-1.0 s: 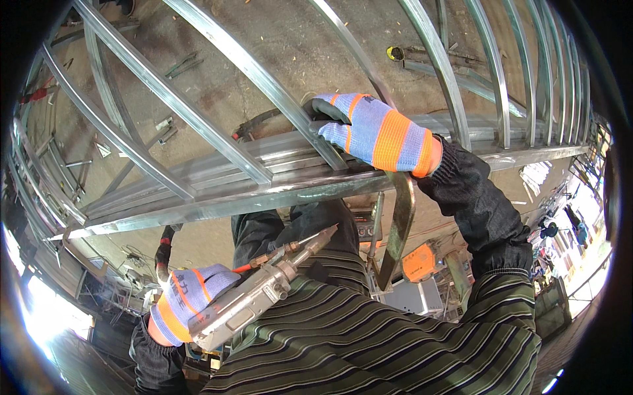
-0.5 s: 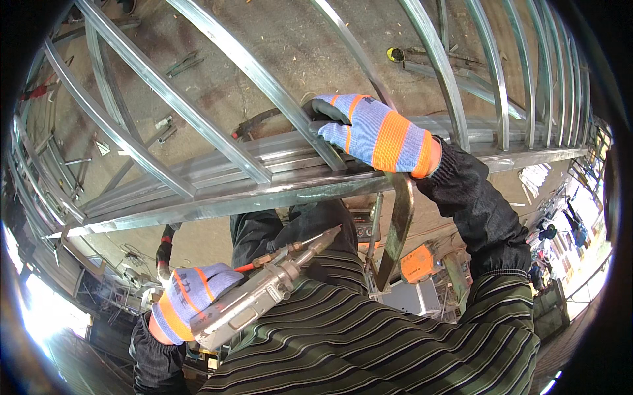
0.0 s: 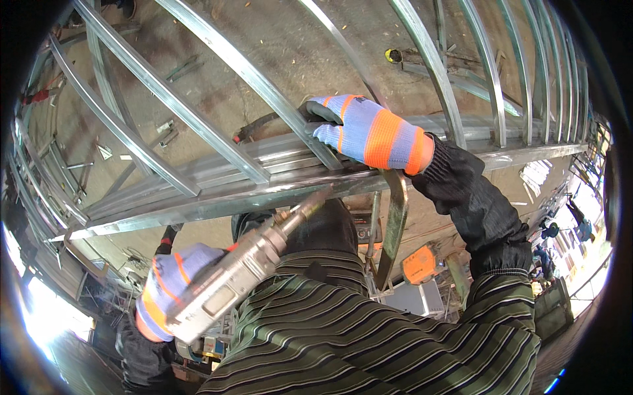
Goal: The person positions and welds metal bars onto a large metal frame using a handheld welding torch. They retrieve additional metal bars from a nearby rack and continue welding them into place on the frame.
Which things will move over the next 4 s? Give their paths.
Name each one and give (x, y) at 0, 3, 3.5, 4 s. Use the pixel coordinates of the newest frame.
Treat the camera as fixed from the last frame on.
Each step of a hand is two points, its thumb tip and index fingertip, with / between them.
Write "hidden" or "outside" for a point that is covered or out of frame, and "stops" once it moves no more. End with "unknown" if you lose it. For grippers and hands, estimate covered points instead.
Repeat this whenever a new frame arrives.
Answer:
silver handheld welding torch: (237, 276) (235, 187) (227, 190) (202, 201)
left hand: (227, 295)/(226, 264) (194, 230)/(211, 184) (186, 227)/(203, 189) (173, 242)/(187, 194)

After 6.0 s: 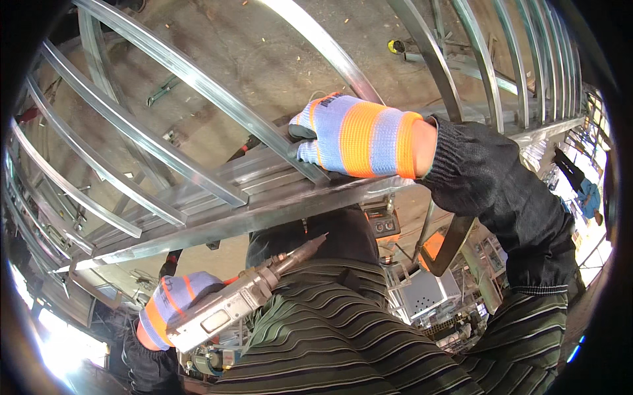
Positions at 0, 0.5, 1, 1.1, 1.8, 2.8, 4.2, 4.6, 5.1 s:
silver handheld welding torch: (235, 304) (210, 233) (209, 228) (210, 228) (175, 261) (249, 299) (201, 231) (201, 220) (208, 218)
left hand: (225, 330)/(223, 295) (204, 288)/(203, 225) (193, 278)/(202, 218) (190, 279)/(199, 222) (172, 305)/(169, 262) (222, 316)/(228, 285) (186, 281)/(197, 230) (183, 266)/(200, 222) (187, 271)/(211, 224)
right hand: (302, 152)/(302, 139) (294, 151)/(304, 141) (294, 152)/(303, 145) (294, 155)/(301, 144) (294, 153)/(303, 139) (320, 151)/(313, 133) (295, 152)/(313, 145) stops

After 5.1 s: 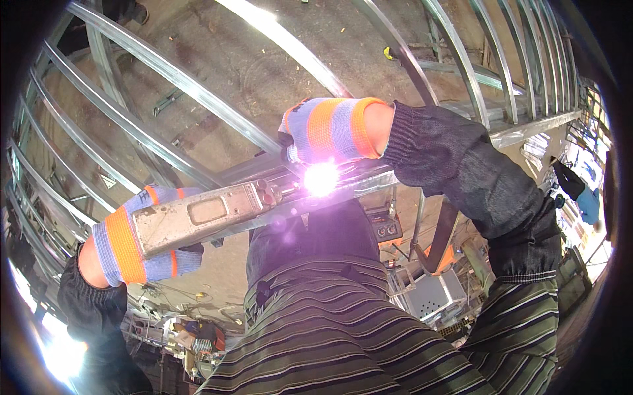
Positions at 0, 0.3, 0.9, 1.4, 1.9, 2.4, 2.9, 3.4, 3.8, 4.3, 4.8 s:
silver handheld welding torch: (215, 211) (214, 211) (211, 214) (206, 215) (191, 225) (263, 274) (447, 290) (562, 338) hidden (313, 139) (315, 160)
left hand: (194, 259)/(217, 217) (198, 255)/(228, 214) (195, 252)/(229, 213) (203, 262)/(235, 218) (186, 274)/(201, 219) (290, 331)/(267, 304) (294, 333)/(294, 308) (189, 134)/(192, 115) (205, 128)/(202, 126) (217, 162)/(214, 151) (216, 167)/(206, 151)
right hand: (295, 157)/(302, 151) (295, 157)/(296, 149) (301, 162)/(304, 151) (300, 161)/(299, 150) (301, 154)/(302, 142) (282, 320)/(288, 287) (405, 307)/(416, 275) (549, 329)/(552, 324) unknown

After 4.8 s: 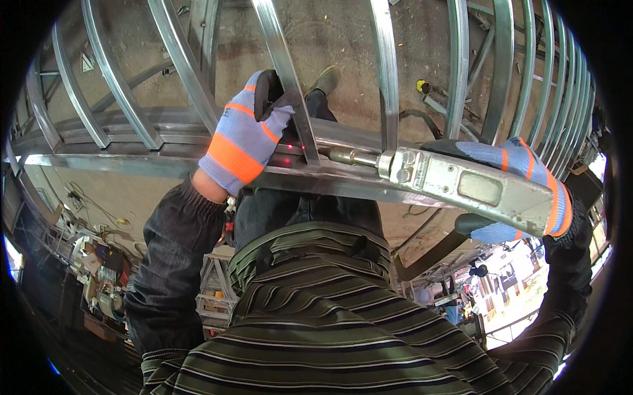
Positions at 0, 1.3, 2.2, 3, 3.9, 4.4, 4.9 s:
silver handheld welding torch: (460, 183) (435, 183) (433, 181) (439, 182) (543, 169) (377, 131) (340, 142)
left hand: (290, 105)/(281, 82) (294, 92)/(282, 79) (286, 98)/(258, 91) (291, 98)/(250, 98) (219, 102)/(210, 80) (218, 95)/(213, 76) (225, 94)/(217, 77)
right hand: (472, 234)/(449, 152) (450, 235)/(418, 157) (452, 231)/(422, 156) (455, 236)/(424, 163) (493, 225)/(485, 145) (410, 206)/(375, 129) (378, 229)/(325, 129)

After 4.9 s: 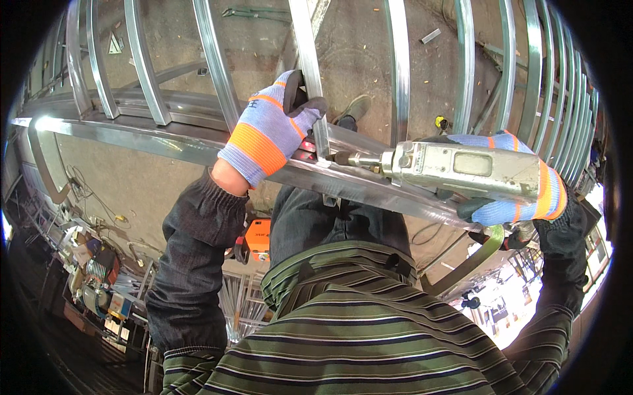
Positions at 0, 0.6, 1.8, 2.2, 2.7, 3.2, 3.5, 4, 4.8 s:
silver handheld welding torch: (455, 168) (447, 168) (436, 169) (437, 170) (440, 176) (496, 183) (575, 166) (400, 142) (394, 115)
left hand: (320, 105)/(307, 86) (318, 106)/(308, 86) (305, 109)/(288, 97) (314, 110)/(288, 92) (305, 113)/(295, 102) (249, 90)/(238, 64) (230, 88)/(219, 66) (233, 92)/(237, 70) (242, 85)/(233, 74)
right hand: (475, 229)/(443, 157) (471, 232)/(433, 154) (459, 223)/(422, 156) (461, 224)/(430, 158) (462, 222)/(433, 164) (498, 242)/(490, 154) (563, 237)/(560, 147) (408, 217)/(380, 127) (421, 185)/(385, 109)

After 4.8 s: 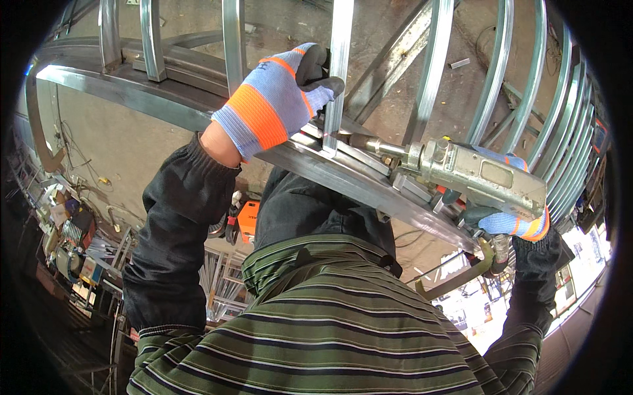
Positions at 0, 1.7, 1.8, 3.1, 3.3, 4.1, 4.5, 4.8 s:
silver handheld welding torch: (473, 174) hidden hidden (531, 271) (492, 314) outside hidden (532, 175)
left hand: (337, 89)/(320, 70) (282, 81)/(313, 73) (282, 81)/(313, 73) (201, 69)/(195, 50) (205, 30)/(208, 18) (274, 41)/(268, 21) (263, 36)/(266, 25) (259, 52)/(252, 33)

